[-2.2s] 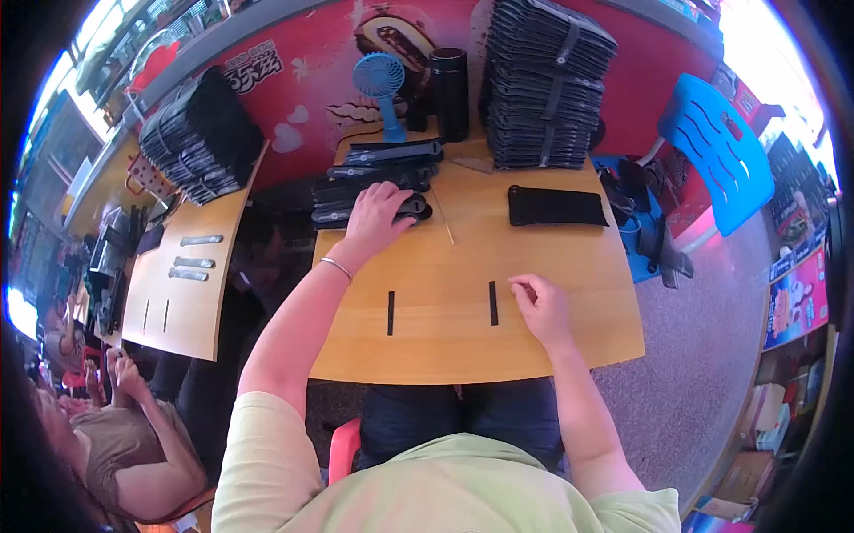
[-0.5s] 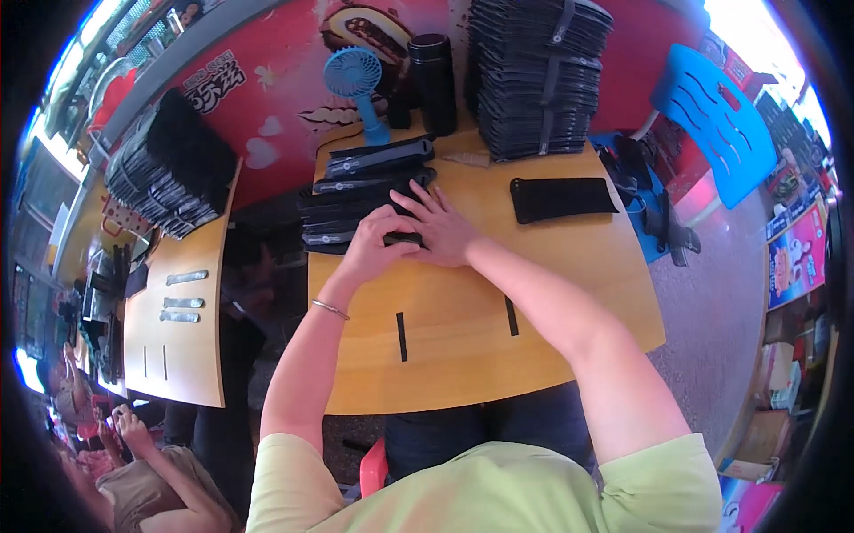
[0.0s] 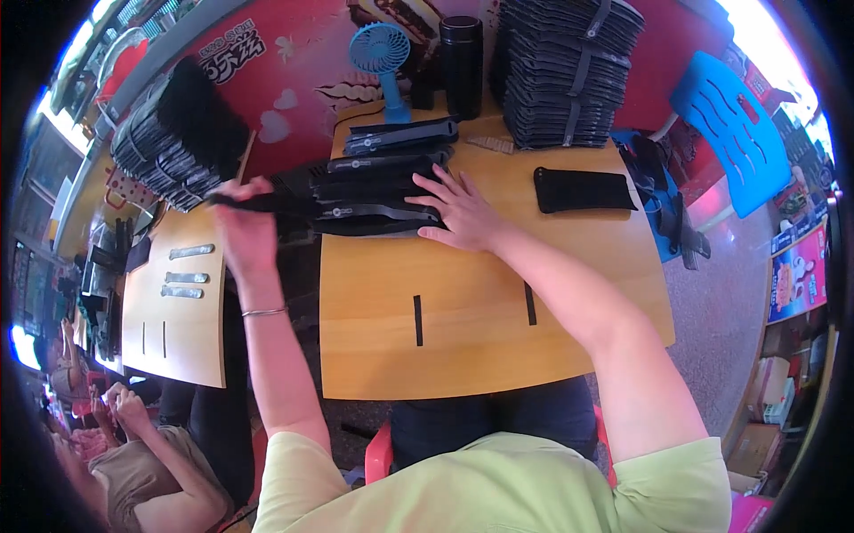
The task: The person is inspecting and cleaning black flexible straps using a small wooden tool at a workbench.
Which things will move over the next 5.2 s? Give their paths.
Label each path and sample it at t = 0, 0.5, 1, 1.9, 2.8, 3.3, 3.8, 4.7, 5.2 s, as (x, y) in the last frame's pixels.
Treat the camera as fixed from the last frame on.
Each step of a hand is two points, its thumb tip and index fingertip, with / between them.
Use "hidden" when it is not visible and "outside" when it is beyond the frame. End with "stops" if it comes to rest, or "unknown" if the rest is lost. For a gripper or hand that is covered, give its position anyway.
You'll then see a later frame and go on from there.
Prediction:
bundle of black-grey straps: (264, 203) (239, 331) (328, 375) (304, 299) (407, 250) (411, 264) (423, 287) (383, 346) (378, 358)
thin wooden stick: (489, 218) (489, 218) (489, 218) (614, 261) hidden hidden (554, 372) (519, 397) (510, 393)
flat black pouch: (583, 191) (583, 191) (613, 190) stops
left hand: (216, 210)/(233, 191) (224, 327)/(229, 305) (314, 355)/(324, 334) (260, 371)/(264, 348) (428, 304)/(443, 282) (420, 322)/(439, 291) (455, 353)/(458, 314) (472, 363)/(455, 332) (474, 365)/(452, 338)

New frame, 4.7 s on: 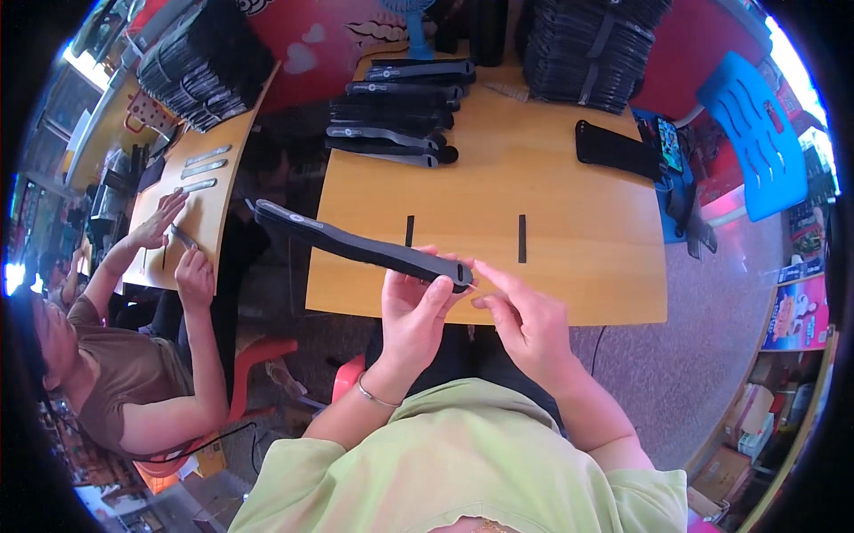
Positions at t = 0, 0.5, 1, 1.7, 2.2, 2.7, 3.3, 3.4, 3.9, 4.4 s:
bundle of black-grey straps: (360, 248) (354, 260) (342, 298) (378, 214) (389, 209) (389, 220) (386, 241) (403, 237) (406, 226) (443, 288)
thin wooden stick: (479, 292) (472, 290) (486, 294) (475, 287) (457, 303) (472, 290) hidden hidden hidden hidden
left hand: (447, 278)/(434, 245) (449, 281)/(431, 251) (452, 285)/(427, 261) (446, 276)/(435, 234) (441, 298)/(440, 245) (456, 297)/(451, 251) (409, 302)/(419, 291) (419, 293)/(431, 285) (415, 274)/(439, 281) (406, 331)/(412, 353)
right hand: (491, 298)/(487, 258) (488, 301)/(474, 267) (480, 301)/(468, 265) (465, 288)/(461, 270) (456, 297)/(449, 283) (477, 289)/(468, 273) (480, 312)/(489, 264) (443, 344)/(446, 293) (426, 323)/(437, 274) (544, 190)/(536, 191)

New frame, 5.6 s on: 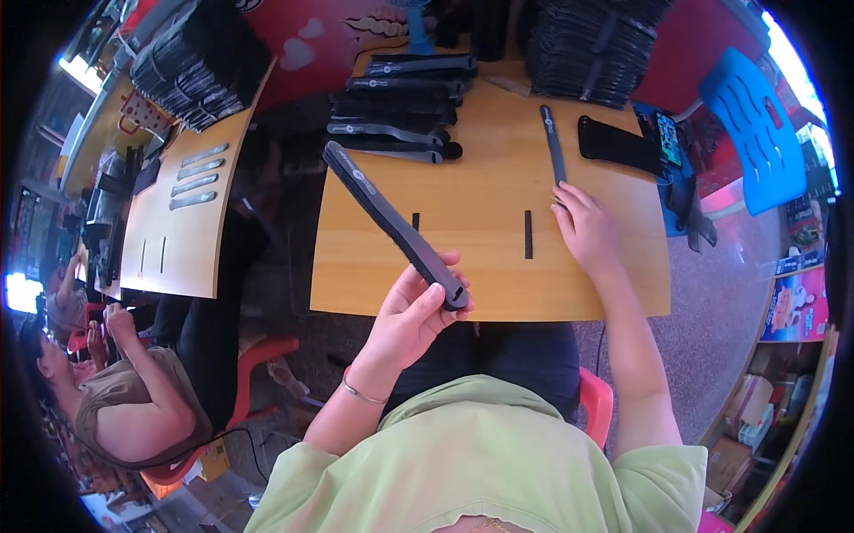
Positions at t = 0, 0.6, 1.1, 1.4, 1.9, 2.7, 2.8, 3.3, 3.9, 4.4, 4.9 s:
bundle of black-grey straps: (394, 224) (386, 236) (373, 237) (347, 245) (357, 236) (344, 249) (341, 254) (333, 312) (323, 312) (334, 232) (333, 250)
thin wooden stick: hidden hidden hidden hidden (438, 110) (455, 274) (454, 275) (441, 278) (430, 278) (435, 277) (437, 272)
left hand: (439, 281)/(454, 252) (437, 293)/(448, 264) (427, 293)/(435, 262) (402, 294)/(409, 264) (413, 283)/(418, 250) (423, 262)/(413, 236) (423, 265)/(411, 239) (426, 271)/(398, 252) (412, 271)/(388, 247) (415, 267)/(396, 228) (429, 267)/(397, 222)
right hand: (563, 204)/(565, 188) (595, 164)/(601, 148) (481, 168)/(496, 123) (423, 156)/(436, 96) (445, 117)/(448, 106) (469, 283)/(456, 243) (469, 282)/(457, 244) (453, 288)/(436, 255) (442, 288)/(427, 254) (441, 281)/(427, 258) (440, 274)/(430, 255)

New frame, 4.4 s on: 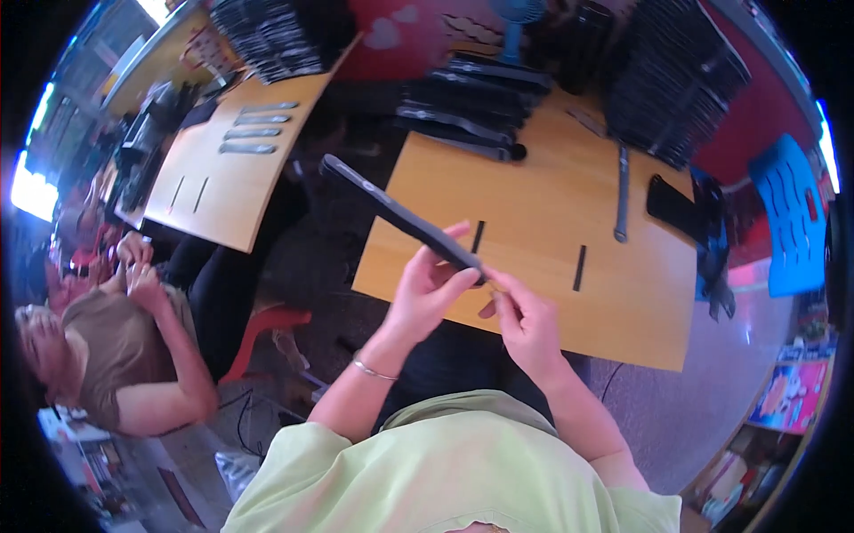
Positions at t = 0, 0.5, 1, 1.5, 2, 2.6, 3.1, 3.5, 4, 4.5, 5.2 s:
bundle of black-grey straps: (403, 217) (398, 235) (390, 224) (382, 241) (429, 238) (484, 287) (495, 234) (448, 336) (446, 288) (450, 279) (452, 283)
single black-grey strap: hidden hidden hidden hidden hidden (528, 307) (514, 293) (636, 157) (590, 226) (582, 175) (595, 164)
thin wooden stick: (492, 285) (496, 281) (469, 280) hidden hidden hidden hidden hidden hidden hidden hidden
left hand: (477, 272)/(465, 230) (489, 274)/(468, 224) (460, 276)/(445, 237) (445, 276)/(427, 235) (492, 296)/(475, 238) (496, 375)/(518, 335) (484, 301)/(499, 293) (407, 363)/(421, 364) (418, 321)/(444, 333) (427, 310)/(454, 323) (434, 312)/(457, 321)
right hand: (497, 291)/(490, 265) (497, 284)/(494, 263) (494, 276)/(479, 258) (452, 296)/(449, 266) (500, 304)/(496, 301) (537, 273)/(540, 271) (515, 293)/(509, 277) (675, 152)/(665, 149) (624, 188)/(623, 175) (590, 215)/(585, 204) (589, 205)/(591, 192)

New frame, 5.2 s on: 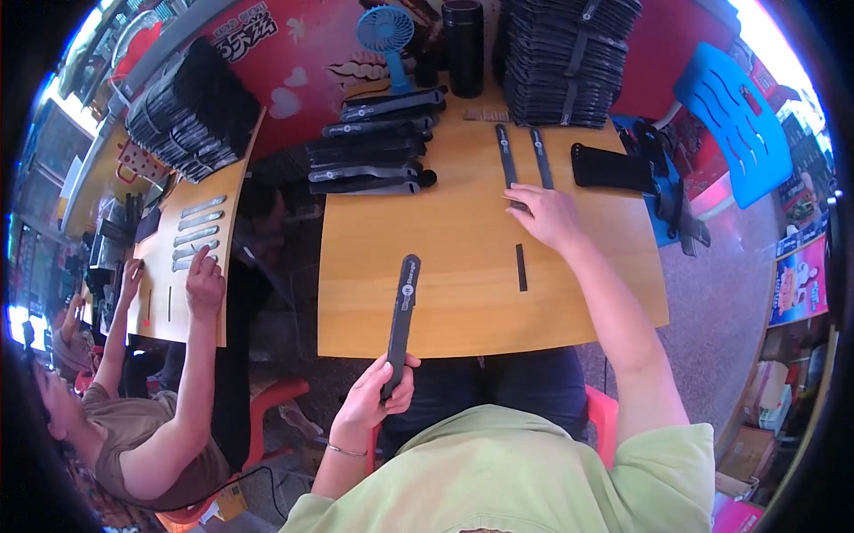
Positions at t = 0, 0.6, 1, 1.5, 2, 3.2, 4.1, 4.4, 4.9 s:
bundle of black-grey straps: (400, 326) (404, 329) (393, 323) (401, 326) (391, 323) (394, 319) (388, 312) (405, 318) (453, 273)
single black-grey strap: (543, 163) (549, 173) (552, 172) (550, 176) (555, 181) stops
single black-grey strap: (508, 163) (506, 174) (513, 166) (534, 182) stops
thin wooden stick: hidden hidden hidden hidden (570, 248) (534, 223) (636, 99) (735, 220) hidden
left hand: (391, 358)/(418, 360) (394, 357)/(422, 361) (382, 351)/(418, 354) (392, 352)/(429, 353) (387, 355)/(420, 349) (397, 367)/(423, 338) (399, 357)/(419, 327) (416, 372)/(442, 340) (479, 350)/(499, 314)
right hand: (515, 204)/(514, 190) (551, 209)/(555, 187) (519, 207)/(522, 187) (554, 209)/(552, 197) (580, 253)/(581, 233) (546, 227)/(541, 210) (651, 71)/(634, 74) (793, 194)/(758, 171) unknown

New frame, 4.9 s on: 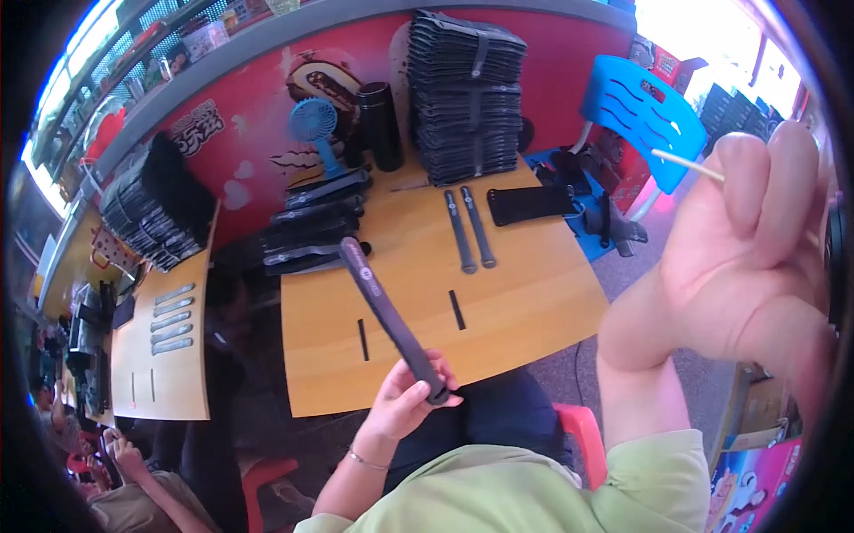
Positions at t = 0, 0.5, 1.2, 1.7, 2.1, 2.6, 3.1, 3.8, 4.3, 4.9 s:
bundle of black-grey straps: (392, 320) (354, 320) (325, 305) (308, 319) (306, 328) (347, 383) (329, 293) (347, 287) (340, 283) (392, 332)
single black-grey strap: hidden hidden hidden hidden hidden hidden hidden hidden (385, 322) (415, 298)
thin wooden stick: (691, 165) (561, 236) (407, 345) (403, 336) (404, 335) (412, 330) (405, 328) (405, 330) hidden hidden
left hand: (426, 380)/(439, 348) (392, 354)/(398, 320) (380, 327)/(372, 299) (377, 326)/(360, 304) (383, 327)/(361, 309) (407, 336)/(382, 321) (408, 331)/(374, 290) (412, 334)/(398, 301) (377, 332)/(378, 328) (387, 380)/(391, 389)
right hand: (795, 223)/(720, 136) (598, 254)/(504, 228) (429, 349)/(407, 318) (434, 344)/(402, 323) (438, 344)/(403, 321) (417, 343)/(409, 307) (416, 327)/(402, 311) (420, 330)/(411, 323) (446, 326)/(431, 299) (425, 256)/(422, 257)

